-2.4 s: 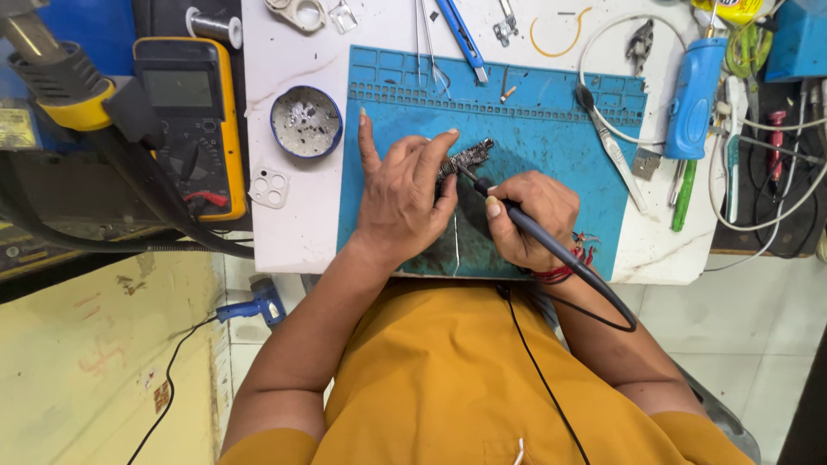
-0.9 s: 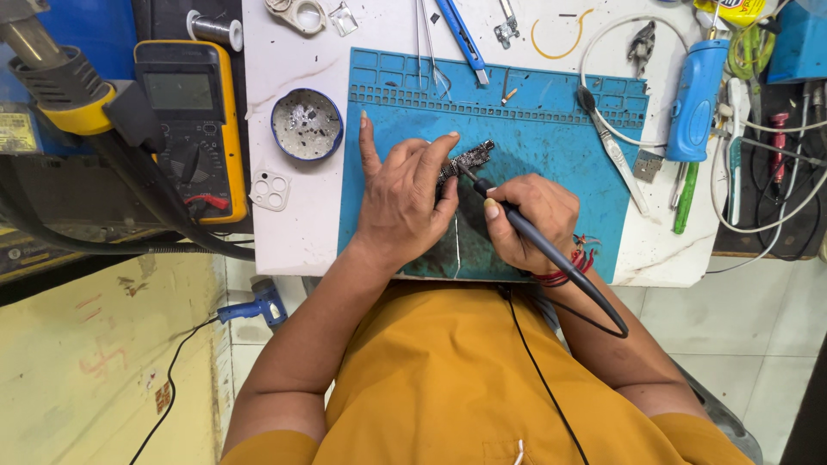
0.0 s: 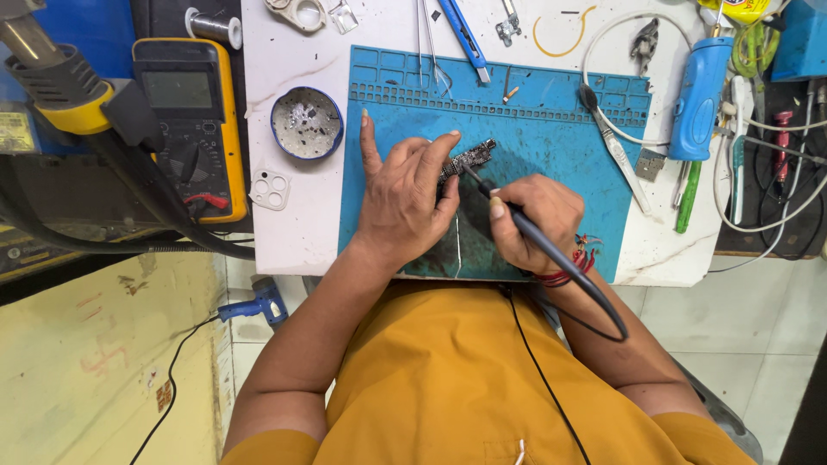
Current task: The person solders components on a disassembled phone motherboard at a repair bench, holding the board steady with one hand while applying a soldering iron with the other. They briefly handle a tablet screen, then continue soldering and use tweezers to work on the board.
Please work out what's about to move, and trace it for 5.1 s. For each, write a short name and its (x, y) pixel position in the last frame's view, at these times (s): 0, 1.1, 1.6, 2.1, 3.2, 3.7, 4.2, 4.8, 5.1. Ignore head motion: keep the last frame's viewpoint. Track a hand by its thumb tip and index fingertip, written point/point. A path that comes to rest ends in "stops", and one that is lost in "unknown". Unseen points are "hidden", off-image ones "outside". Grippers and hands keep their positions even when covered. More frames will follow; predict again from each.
dark grey soldering iron: (523, 222) (548, 213) (538, 211) stops
left hand: (454, 180)/(453, 132) (473, 205)/(464, 125) (469, 203)/(465, 122) unknown
right hand: (496, 196)/(504, 193) (519, 189)/(525, 193) (510, 187)/(516, 193) stops

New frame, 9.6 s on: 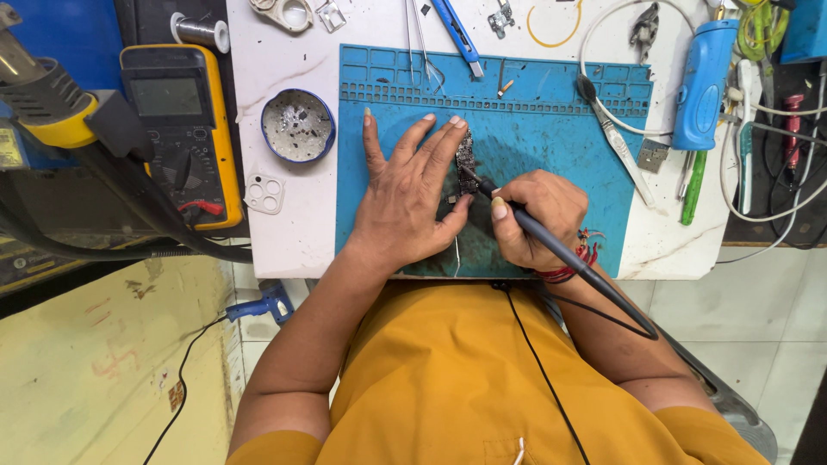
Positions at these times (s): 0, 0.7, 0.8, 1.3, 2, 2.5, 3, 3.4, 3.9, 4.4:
dark grey soldering iron: (523, 220) (532, 215) (533, 215) (536, 215) (553, 209) (546, 208) (536, 218) (536, 217) (550, 219) (542, 208)
left hand: (467, 203)/(458, 122) (466, 203)/(457, 122) (467, 202)/(458, 121) (466, 203)/(457, 123) (445, 186)/(454, 132) (446, 174)/(450, 133) (446, 172)/(450, 132) (446, 171)/(449, 131) (448, 176)/(450, 133) (439, 19)/(397, 5)
right hand: (498, 197)/(506, 198) (502, 190)/(510, 194) (503, 190)/(511, 194) (505, 188)/(511, 193) (530, 173)/(536, 177) (509, 183)/(520, 176) (504, 189)/(513, 197) (505, 190)/(514, 197) (522, 189)/(526, 192) (516, 184)/(522, 165)

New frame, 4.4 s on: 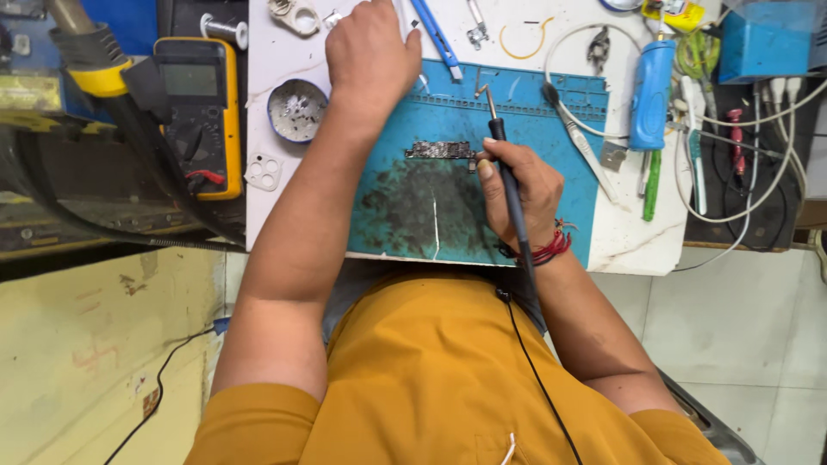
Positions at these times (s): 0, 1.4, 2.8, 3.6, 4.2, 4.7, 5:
dark grey soldering iron: (508, 181) (491, 183) (507, 177) (516, 187) (507, 188) stops
steel tweezers: hidden (243, 126) (230, 134) (392, 143) stops
left hand: (422, 23)/(387, 10) (278, 120)/(263, 111) (266, 120)/(252, 115) (417, 145)/(411, 134) stops
right hand: (485, 160)/(489, 141) (463, 173)/(472, 149) (480, 166)/(498, 135) (486, 165)/(489, 161) (478, 169)/(483, 166) stops

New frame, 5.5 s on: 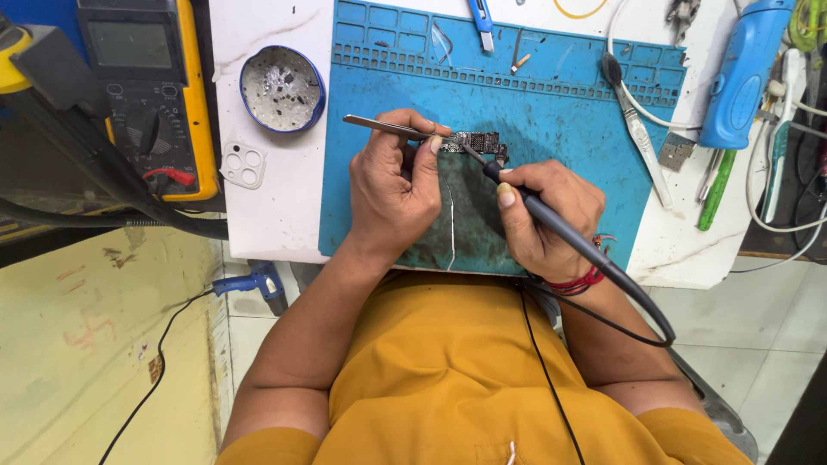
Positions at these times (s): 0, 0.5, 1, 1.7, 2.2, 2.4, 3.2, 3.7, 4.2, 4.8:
dark grey soldering iron: (539, 209) (549, 207) (513, 204) (533, 217) stops
right hand: (507, 180)/(511, 175) (516, 174)/(519, 164) (486, 181)/(502, 157) (489, 192)/(503, 181) stops

